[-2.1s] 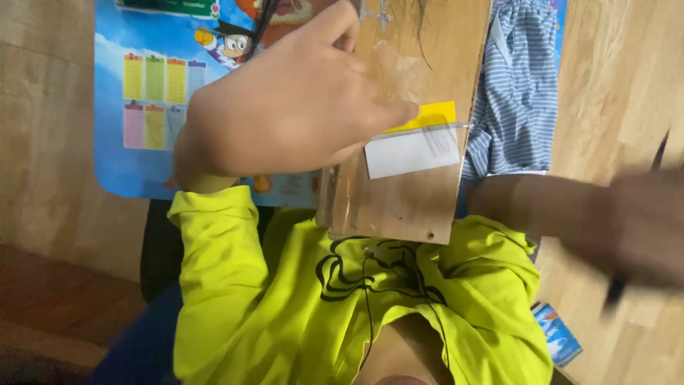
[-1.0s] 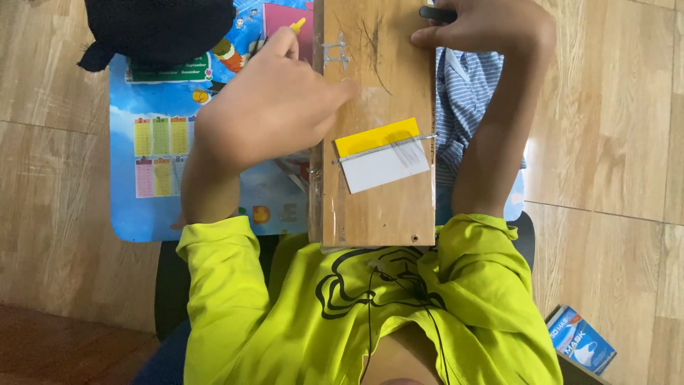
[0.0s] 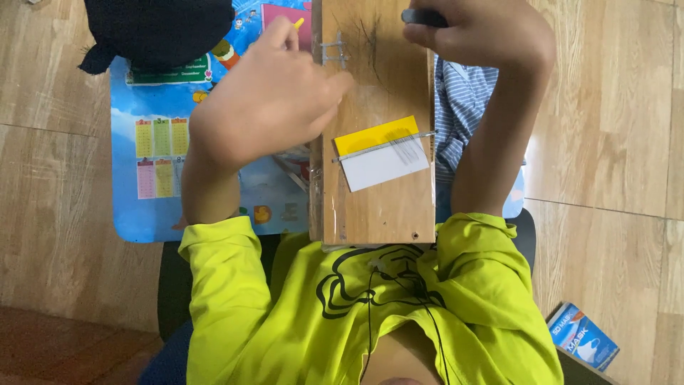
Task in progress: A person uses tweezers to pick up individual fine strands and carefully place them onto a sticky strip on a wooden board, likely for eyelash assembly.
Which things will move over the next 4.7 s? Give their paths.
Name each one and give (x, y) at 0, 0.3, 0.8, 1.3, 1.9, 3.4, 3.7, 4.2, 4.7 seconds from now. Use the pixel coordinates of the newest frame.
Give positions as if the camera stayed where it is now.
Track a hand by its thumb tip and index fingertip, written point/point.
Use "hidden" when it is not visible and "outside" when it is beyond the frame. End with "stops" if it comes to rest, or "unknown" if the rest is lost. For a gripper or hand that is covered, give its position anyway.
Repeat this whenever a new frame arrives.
black tweezers: (427, 17) (413, 48) (417, 57) (419, 57) (420, 43) (349, 45) (358, 35) (417, 100) (422, 153)
left hand: (335, 85)/(315, 97) (378, 68)/(345, 61) (383, 61)/(355, 48) (375, 47)/(347, 65) (350, 34)/(330, 44) (341, 228)/(334, 218) (351, 208)/(333, 195) (355, 179)/(335, 173) (346, 154)/(367, 133)
right hand: (411, 32)/(433, 35) (394, 60)/(396, 56) (406, 67)/(398, 66) (408, 67)/(394, 64) (407, 52)/(399, 55) (361, 50)/(371, 51) (367, 46)/(375, 50) (418, 99)/(421, 107) (419, 157)/(408, 153)

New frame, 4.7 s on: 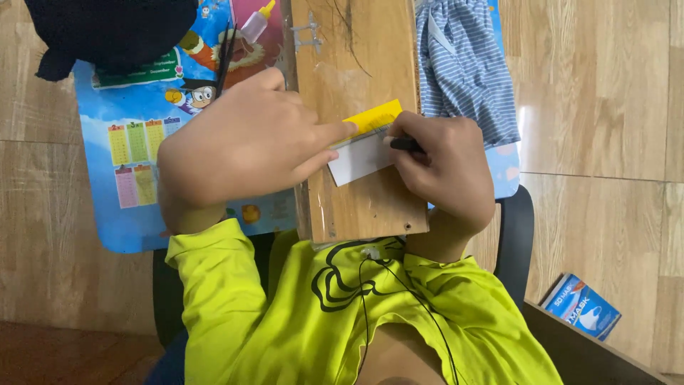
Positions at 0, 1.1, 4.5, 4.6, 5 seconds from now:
black tweezers: (408, 144) (401, 141) hidden outside (400, 17)
left hand: (327, 152)/(348, 128) (330, 150)/(362, 122) (335, 105)/(327, 111) (330, 98)/(316, 114) (362, 64)/(343, 29)

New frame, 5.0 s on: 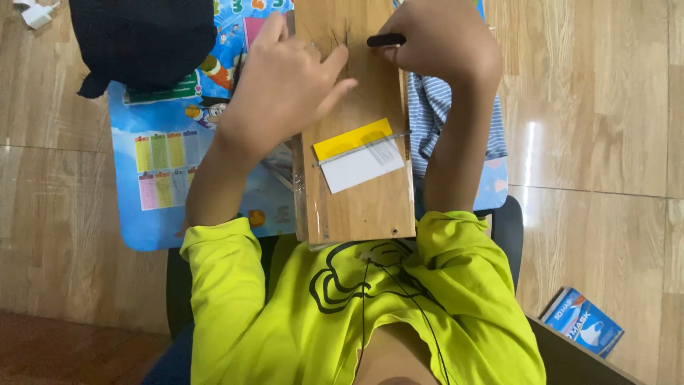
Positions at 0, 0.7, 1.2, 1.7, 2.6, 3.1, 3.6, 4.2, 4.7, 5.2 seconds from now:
black tweezers: (389, 40) (394, 36) (394, 49) (388, 35) (412, 25) (398, 13) (377, 17) (377, 9) (377, 16) (384, 15)
left hand: (351, 81)/(335, 51) (359, 74)/(352, 46) (368, 88)/(362, 59) (369, 94)/(350, 74) (361, 92)/(356, 57) (347, 77)/(341, 39) (345, 78)/(341, 51) (334, 69)/(327, 51) (339, 77)/(327, 65) (353, 81)/(351, 37)
right hand: (387, 45)/(402, 52) (407, 41)/(409, 46) (408, 63)/(417, 67) (386, 56)/(384, 12) (404, 51)/(402, 5) (375, 52)/(412, 8) (359, 53)/outside (358, 46)/(393, 15) (358, 51)/(392, 24) (365, 50)/(395, 19)

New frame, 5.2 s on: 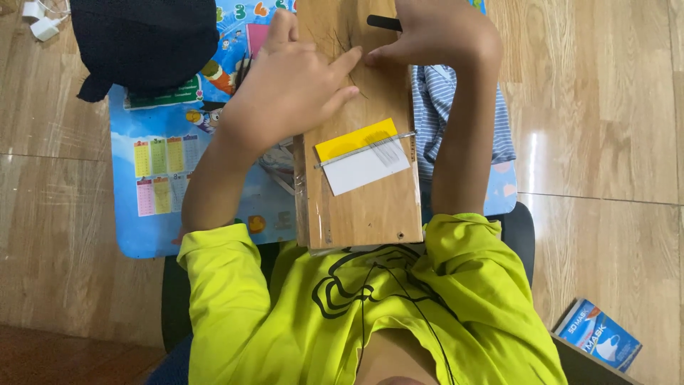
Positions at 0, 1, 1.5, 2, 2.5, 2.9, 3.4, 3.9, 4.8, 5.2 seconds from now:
black tweezers: (387, 24) (383, 31) (380, 34) (379, 35) (381, 33) (387, 31) (386, 30) (393, 27) (384, 28) (384, 29)
left hand: (357, 88)/(354, 44) (352, 87)/(344, 57) (358, 88)/(343, 60) (352, 81)/(336, 60) (352, 83)/(343, 64) (350, 83)/(339, 67) (349, 80)/(335, 67) (347, 79)/(330, 66) (346, 84)/(345, 61) (344, 83)/(336, 71)
right hand: (368, 58)/(398, 28) (363, 58)/(403, 39) (362, 57)/(382, 20) (361, 57)/(383, 29) (362, 57)/(406, 48) (368, 57)/(412, 47) (370, 57)/(387, 22) (377, 57)/(405, 37) (363, 56)/(408, 47) (369, 56)/(407, 50)

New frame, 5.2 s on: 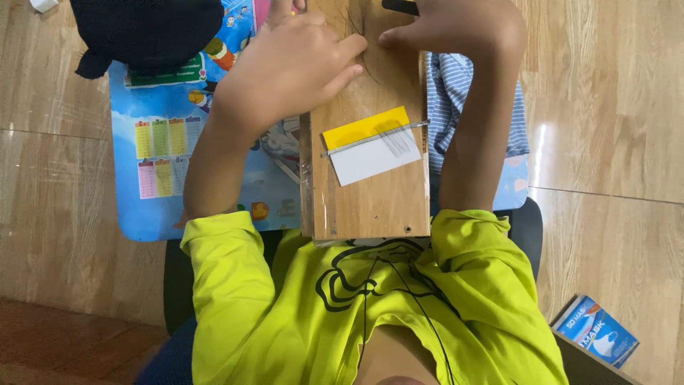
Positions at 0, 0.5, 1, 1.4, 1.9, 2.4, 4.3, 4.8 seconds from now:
left hand: (356, 65)/(348, 52) (358, 64)/(352, 45) (362, 62)/(351, 47) (362, 63)/(353, 47) (362, 63)/(353, 47) (361, 64)/(353, 48) (341, 40)/(332, 29) (335, 45)/(335, 29)

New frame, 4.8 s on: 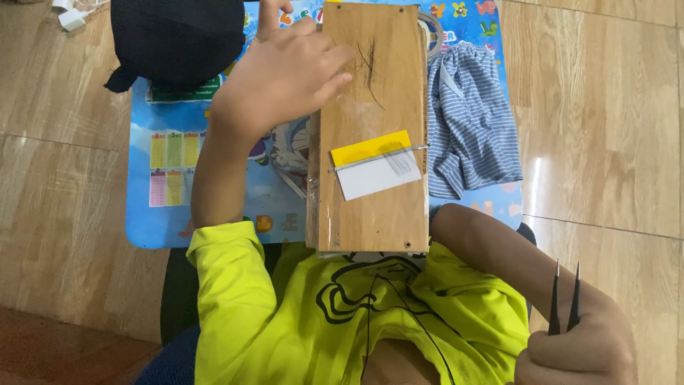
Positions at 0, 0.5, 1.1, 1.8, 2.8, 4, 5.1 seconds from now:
black tweezers: hidden (564, 296) (428, 79) (404, 67) (401, 73) (422, 66) (445, 59)
left hand: (344, 71)/(345, 58) (340, 71)/(338, 60) (324, 72)/(341, 72) (345, 78)/(346, 70) (358, 80)/(345, 70) (383, 103)/(376, 85) (420, 118)/(385, 101)

